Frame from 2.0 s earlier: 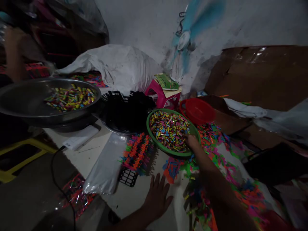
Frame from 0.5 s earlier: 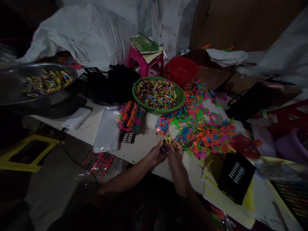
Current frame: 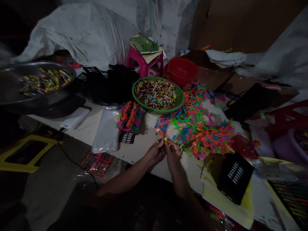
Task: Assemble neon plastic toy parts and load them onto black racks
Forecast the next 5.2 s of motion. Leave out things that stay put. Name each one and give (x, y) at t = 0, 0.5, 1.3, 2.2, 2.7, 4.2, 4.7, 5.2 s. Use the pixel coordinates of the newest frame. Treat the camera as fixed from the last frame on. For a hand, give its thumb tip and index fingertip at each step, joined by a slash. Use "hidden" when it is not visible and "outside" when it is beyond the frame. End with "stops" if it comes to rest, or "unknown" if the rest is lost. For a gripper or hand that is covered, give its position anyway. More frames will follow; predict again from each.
handful of small multicolored tubes: (166, 141) (164, 143) (163, 147) (165, 154) (158, 152) (155, 144) stops
orange and blue plastic toy gun: (161, 128) (161, 128) (161, 128) (161, 128) (161, 128) hidden hidden (171, 139)
left hand: (165, 140)/(165, 139) (166, 142)/(166, 140) (171, 150)/(170, 145) (170, 160)/(173, 155) (163, 145)/(164, 147) (162, 145)/(159, 141) stops
right hand: (166, 144)/(165, 142) (170, 144)/(169, 141) (171, 142)/(169, 139) (170, 135)/(169, 137) (163, 151)/(159, 148) unknown

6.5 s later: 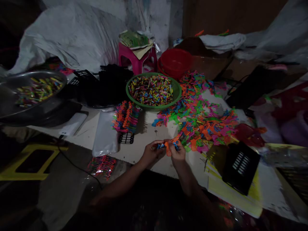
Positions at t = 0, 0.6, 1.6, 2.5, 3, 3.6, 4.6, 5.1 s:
handful of small multicolored tubes: (158, 147) (162, 133) (160, 146) (161, 150) hidden hidden (161, 149) (167, 140)
orange and blue plastic toy gun: (170, 146) (187, 140) hidden hidden hidden hidden hidden hidden
blue plastic toy gun: hidden hidden (176, 148) (175, 150) (185, 138) hidden hidden hidden
pink and green plastic toy gun: hidden hidden hidden hidden (166, 118) (154, 144) (172, 140) (179, 129)
left hand: (166, 149)/(164, 143) (167, 135)/(166, 129) (168, 147)/(168, 145) (171, 153)/(170, 149) (163, 127)/(168, 119) (151, 139)/(151, 143) (170, 149)/(169, 146) (171, 139)/(174, 132)
right hand: (169, 141)/(166, 140) (186, 133)/(188, 132) (177, 141)/(179, 142) (172, 140)/(176, 144) (185, 139)/(189, 133) (160, 148)/(159, 143) (174, 143)/(178, 138) (181, 134)/(188, 128)

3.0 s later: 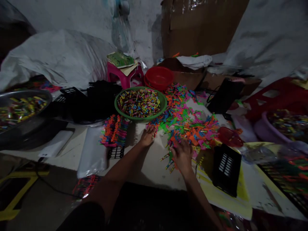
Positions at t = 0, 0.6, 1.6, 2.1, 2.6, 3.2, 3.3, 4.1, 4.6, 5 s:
handful of small multicolored tubes: hidden hidden (151, 161) (155, 150) hidden hidden hidden hidden hidden hidden
pink and green plastic toy gun: (155, 128) (144, 156) (161, 150) (165, 139) hidden hidden hidden hidden hidden hidden
orange toy gun with blue trigger: hidden hidden hidden hidden hidden (150, 137) (151, 147) (144, 186) (167, 165) (171, 165)
left hand: (154, 138)/(157, 129) (141, 151)/(141, 155) (159, 159)/(159, 157) (160, 150)/(162, 142) (161, 132)/(162, 126) (151, 146)/(152, 147) (149, 154)/(151, 152) (137, 158)/(138, 155) (161, 166)/(164, 162) (165, 165)/(169, 159)
right hand: (174, 147)/(177, 141) (151, 160)/(149, 155) (162, 153)/(166, 147) (167, 144)/(173, 137) (191, 123)/(193, 121) (168, 151)/(165, 148) (163, 158)/(160, 155) (147, 184)/(144, 180) (170, 159)/(166, 159) (175, 159)/(171, 160)

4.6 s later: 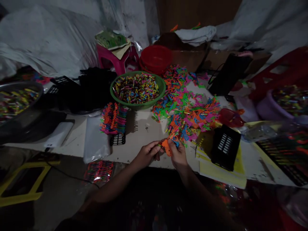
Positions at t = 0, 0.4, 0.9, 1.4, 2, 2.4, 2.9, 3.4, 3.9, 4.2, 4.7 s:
orange toy gun with blue trigger: (167, 146) (171, 146) (179, 143) (142, 131) (131, 132) (136, 135) (146, 140) (146, 129) stops
black slotted plastic rack: (225, 146) (225, 146) (225, 146) (231, 126) (150, 148) (154, 148) (158, 151) (157, 151) stops
yellow paper card: hidden hidden hidden (224, 129) (148, 148) hidden hidden hidden hidden hidden hidden
green plastic toy gun: hidden hidden hidden hidden hidden (165, 135) (164, 135) (162, 127) (160, 126) stops
left hand: (161, 147)/(164, 144) (165, 146)/(168, 141) (170, 145)/(171, 141) (149, 137)/(147, 133) (135, 136)/(135, 134) (141, 138)/(141, 137) (149, 144)/(149, 142) (147, 132)/(147, 130) stops
right hand: (169, 140)/(165, 141) (175, 140)/(171, 141) (194, 134)/(196, 130) (219, 139)/(217, 133) (167, 141)/(168, 139) (167, 142)/(167, 137) (163, 140)/(163, 140) (162, 131)/(164, 133) (162, 132)/(160, 134) (161, 132)/(161, 134) (162, 131)/(160, 133)

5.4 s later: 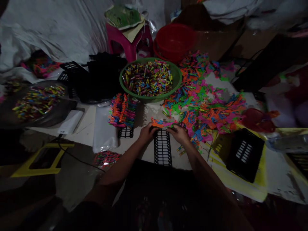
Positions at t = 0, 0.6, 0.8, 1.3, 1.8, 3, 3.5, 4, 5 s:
black slotted plastic rack: (163, 148) (162, 146) (163, 149) (162, 147) (158, 143) (159, 147) stops
orange plastic toy gun: hidden hidden hidden hidden hidden (174, 148) (163, 137) (155, 128) (155, 127)
left hand: (157, 128)/(156, 127) (156, 128)/(157, 126) (157, 129)/(158, 127) (155, 129)/(156, 127) (180, 147)/(182, 148) (166, 148)/(167, 146) unknown
right hand: (168, 129)/(168, 131) (169, 129)/(169, 128) (168, 128)/(168, 130) (171, 130)/(169, 129) (190, 150)/(194, 149) (223, 161)/(222, 162) (170, 136)/(169, 136) (170, 135)/(169, 134) (168, 133)/(168, 132)

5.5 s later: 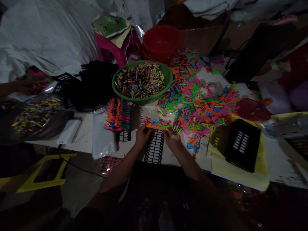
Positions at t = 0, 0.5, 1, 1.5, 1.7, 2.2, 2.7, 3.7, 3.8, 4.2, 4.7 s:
pink plastic toy gun: hidden hidden hidden hidden hidden (184, 131) (146, 130) (151, 128) stops
blue and orange plastic toy gun: (194, 143) (194, 143) (194, 143) (194, 143) (194, 143) (207, 141) (165, 131) (164, 130) stops
right hand: (164, 131)/(164, 130) (163, 131)/(163, 130) (163, 130)/(165, 130) (168, 132)/(168, 131) (194, 143)/(199, 147) (203, 143)/(205, 144) (163, 132)/(164, 133) stops

